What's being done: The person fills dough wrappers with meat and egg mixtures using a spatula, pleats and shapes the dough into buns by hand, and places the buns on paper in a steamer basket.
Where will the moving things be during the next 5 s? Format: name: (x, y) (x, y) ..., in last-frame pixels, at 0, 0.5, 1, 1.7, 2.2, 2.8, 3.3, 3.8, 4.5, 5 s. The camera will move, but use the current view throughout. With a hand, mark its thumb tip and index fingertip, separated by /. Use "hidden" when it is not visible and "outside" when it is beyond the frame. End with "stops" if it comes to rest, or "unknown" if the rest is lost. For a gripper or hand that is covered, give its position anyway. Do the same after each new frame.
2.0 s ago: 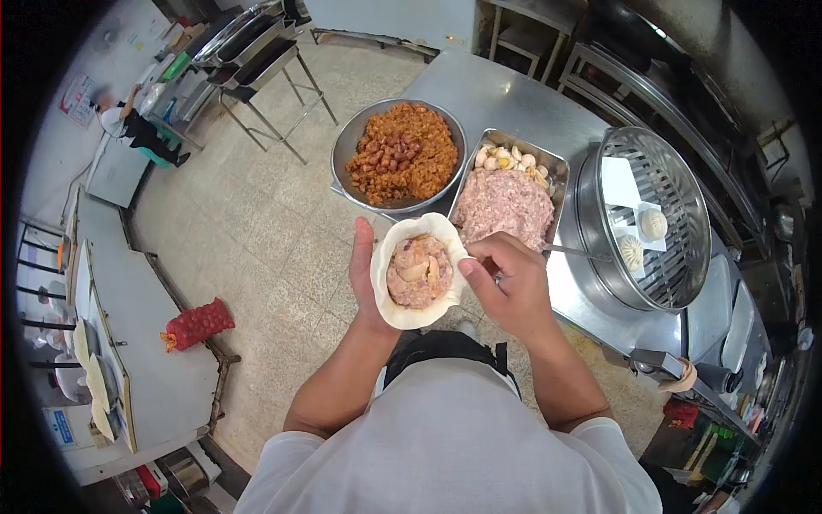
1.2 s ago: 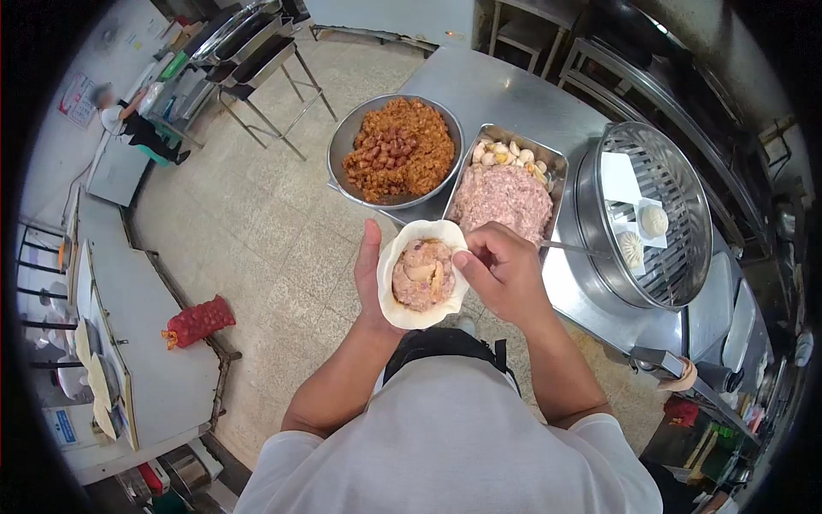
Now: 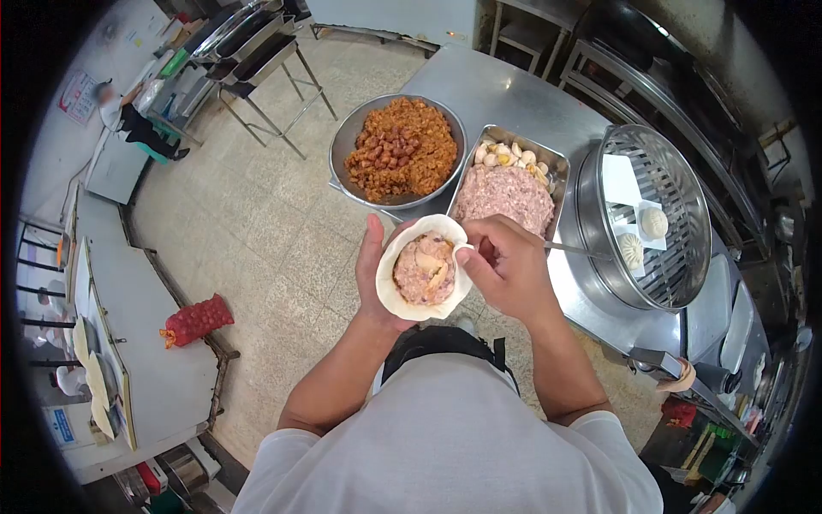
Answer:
meat-filled white dough bun: (424, 267) (429, 269) (431, 266) (435, 259) (438, 250) (438, 249) (431, 251) (437, 252) (439, 246) (438, 244)
left hand: (364, 219)/(433, 222) (369, 217)/(435, 222) (368, 211)/(439, 218) (371, 202)/(447, 217) (370, 195)/(449, 213) (380, 195)/(448, 213) (359, 220)/(438, 210) (363, 216)/(451, 213) (363, 210)/(446, 204) (364, 205)/(447, 204)
right hand: (472, 249)/(481, 251) (471, 247)/(478, 248) (471, 253)/(480, 249) (476, 246)/(481, 240) (476, 248)/(481, 238) (470, 240)/(476, 229) (472, 239)/(477, 239) (472, 243)/(475, 240) (480, 233)/(484, 230) (473, 231)/(476, 228)

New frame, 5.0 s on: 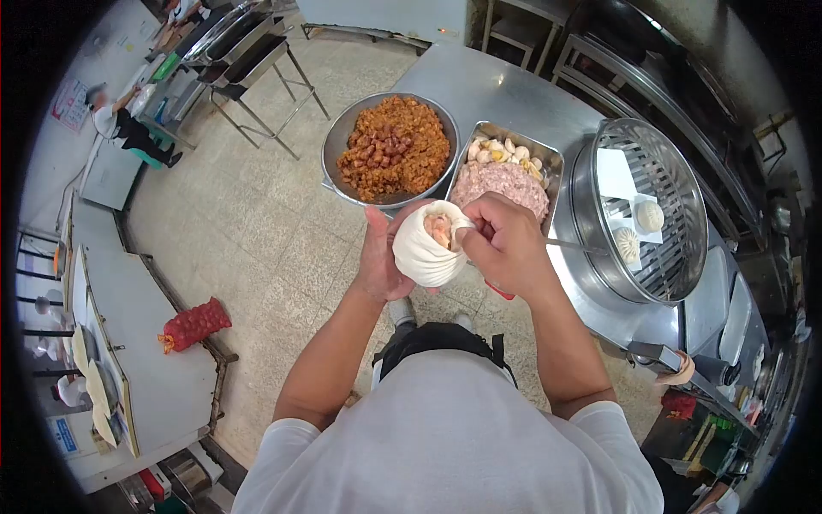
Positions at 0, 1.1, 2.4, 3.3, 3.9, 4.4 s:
meat-filled white dough bun: (432, 243) (433, 243) (425, 243) (415, 245) (421, 248) (419, 255)
left hand: (356, 206)/(440, 203) (360, 204)/(444, 210) (347, 201)/(436, 201) (336, 207)/(429, 210) (343, 205)/(434, 202) (361, 195)/(439, 211)
right hand: (467, 229)/(469, 226) (473, 236)/(482, 231) (464, 233)/(471, 228) (455, 241)/(455, 234) (457, 246)/(457, 222) (462, 259)/(464, 246)

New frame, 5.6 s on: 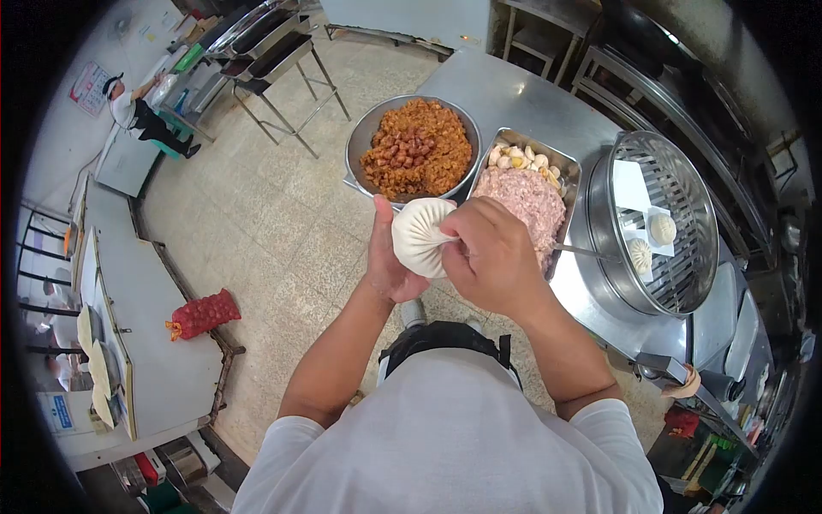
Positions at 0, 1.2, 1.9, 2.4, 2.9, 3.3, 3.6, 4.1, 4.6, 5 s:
meat-filled white dough bun: (425, 236) (355, 210) (368, 205) (418, 223) (516, 278) (535, 270) (496, 224) (446, 180) (466, 198) (549, 219)
left hand: (369, 197)/(451, 202) (336, 170)/(391, 176) (352, 160)/(413, 174) (380, 174)/(454, 181) (451, 231)/(534, 237) (475, 221)/(554, 228) (430, 180)/(516, 188) (410, 134)/(486, 159) (443, 146)/(505, 178) (507, 160)/(559, 183)
right hand: (453, 247)/(450, 230) (366, 225)/(365, 210) (368, 222)/(371, 208) (433, 238)/(436, 221) (539, 293)/(547, 277) (557, 284)/(564, 270) (520, 234)/(528, 214) (468, 195)/(472, 169) (478, 215)/(485, 202) (595, 231)/(570, 195)

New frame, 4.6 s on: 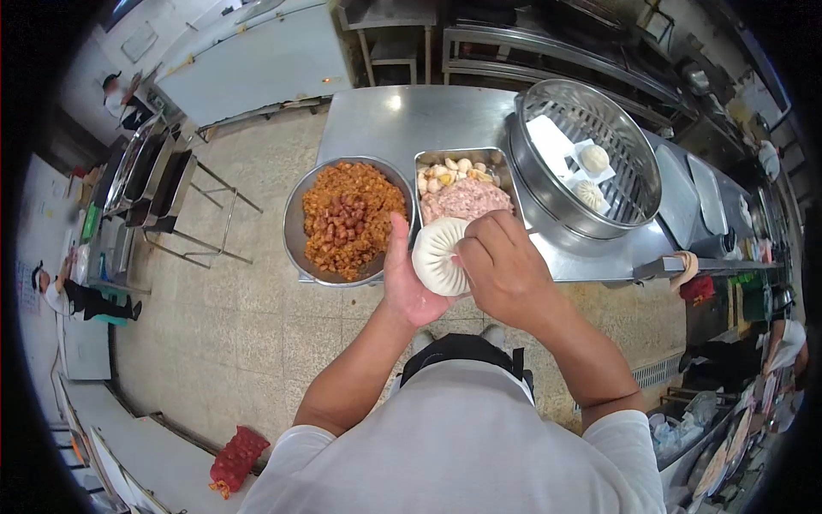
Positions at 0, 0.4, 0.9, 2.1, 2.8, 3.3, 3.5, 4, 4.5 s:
meat-filled white dough bun: (444, 256) (521, 230) (604, 262) (633, 190) (636, 196) (628, 179) (638, 160) (639, 181) (621, 205)
white paper square: (551, 143) (551, 143) (551, 143) (544, 155) (547, 153) (567, 152) (601, 134) (635, 178) (625, 204)
left hand: (393, 215)/(467, 216) (458, 199)/(511, 192) (583, 224)/(599, 228) (537, 148)/(532, 137) (538, 134)/(535, 130) (556, 142)/(555, 140) (584, 120)/(587, 117) (622, 165)/(622, 163) (615, 169)/(601, 164)
right hand: (467, 268)/(468, 253) (567, 220)/(526, 197) (598, 286)/(609, 233) (649, 186)/(626, 180) (650, 190)/(631, 186) (638, 176)/(627, 169) (641, 162)/(636, 149) (638, 193)/(638, 167) (626, 220)/(614, 188)

